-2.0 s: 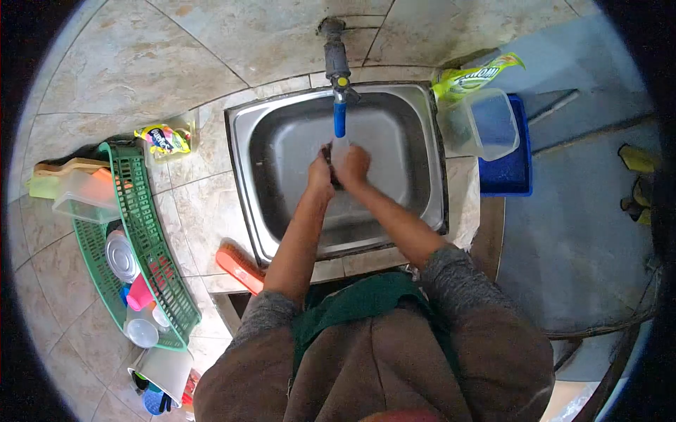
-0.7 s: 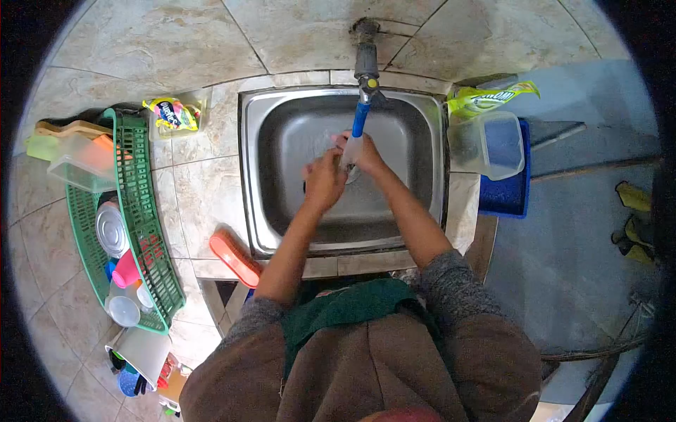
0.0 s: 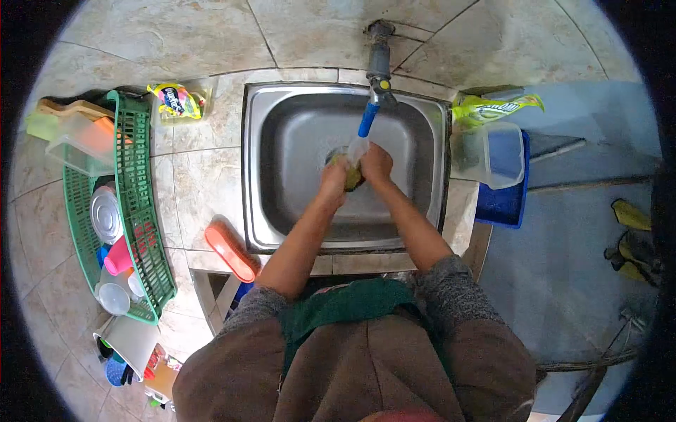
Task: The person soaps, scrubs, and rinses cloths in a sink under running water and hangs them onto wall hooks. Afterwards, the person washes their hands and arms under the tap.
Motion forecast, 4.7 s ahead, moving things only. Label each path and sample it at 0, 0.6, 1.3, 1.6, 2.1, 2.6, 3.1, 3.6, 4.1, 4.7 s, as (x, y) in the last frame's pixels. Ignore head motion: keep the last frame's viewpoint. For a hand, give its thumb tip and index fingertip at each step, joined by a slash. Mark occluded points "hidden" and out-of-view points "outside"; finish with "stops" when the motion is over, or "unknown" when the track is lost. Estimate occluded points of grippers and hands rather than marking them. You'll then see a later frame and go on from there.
yellow and black cloth: (346, 171) (336, 174) (347, 176) (355, 187) (356, 164) (381, 125) (359, 166) (357, 205) (361, 176) (427, 187)
left hand: (342, 154)/(350, 156) (330, 152)/(352, 157) (363, 175)/(368, 179) (365, 171)/(363, 176) (367, 145)/(367, 150) (384, 135)/(380, 129) (366, 163)/(368, 176) (370, 198)/(362, 205) (378, 192)/(377, 176) (374, 158)/(368, 155)
right hand: (358, 150)/(363, 146) (343, 182)/(340, 169) (333, 170)/(327, 159) (328, 136)/(331, 142) (327, 122)/(331, 122) (392, 121)/(393, 114) (375, 157)/(359, 138) (330, 166)/(331, 175) (360, 159)/(359, 155) (463, 209)/(461, 190)

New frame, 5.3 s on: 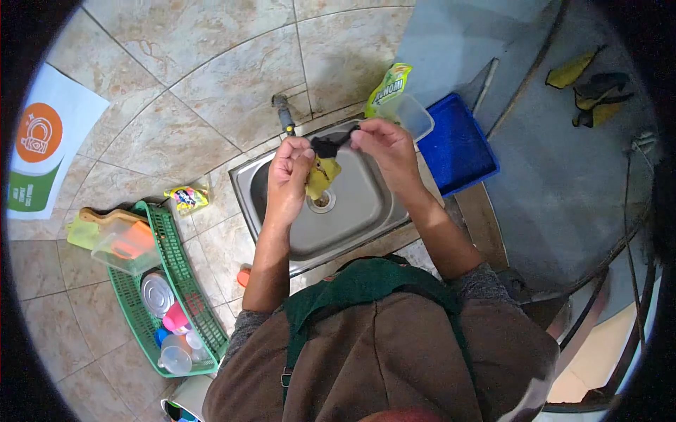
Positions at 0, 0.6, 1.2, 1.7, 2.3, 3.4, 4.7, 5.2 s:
yellow and black cloth: (323, 169) (420, 161) (482, 160) (489, 158) (588, 118) (602, 125) stops
left hand: (306, 151)/(310, 147) (456, 131)/(452, 122) (517, 115)/(517, 109) (535, 133)/(535, 129) outside outside (332, 156)/(330, 159) (306, 173)/(307, 170)
right hand: (357, 137)/(354, 134) (469, 135)/(471, 134) (525, 143)/(526, 143) (539, 142)/(540, 137) (633, 109)/(632, 109) (634, 110)/(639, 118) (295, 137)/(292, 126) (272, 189)/(274, 193)

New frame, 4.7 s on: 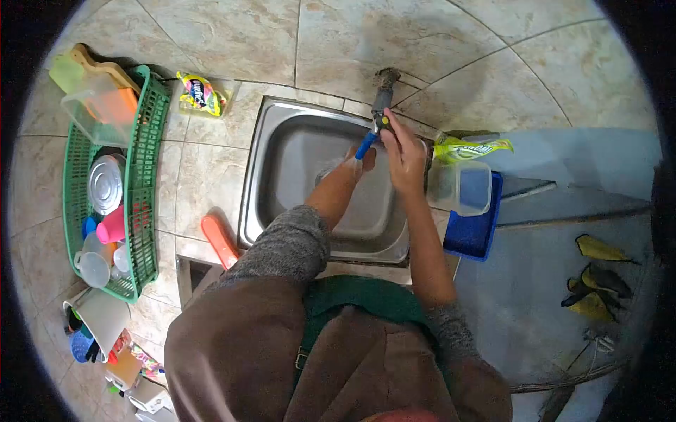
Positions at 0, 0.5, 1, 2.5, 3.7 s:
left hand: (373, 154)/(368, 153) (335, 149)/(338, 147) (323, 158)/(357, 165) (344, 182)/(344, 176) (283, 292)/(279, 273)
right hand: (387, 135)/(389, 118) (303, 153)/(300, 156) (310, 152)/(314, 151) (388, 148)/(389, 147) (365, 132)/(384, 118)

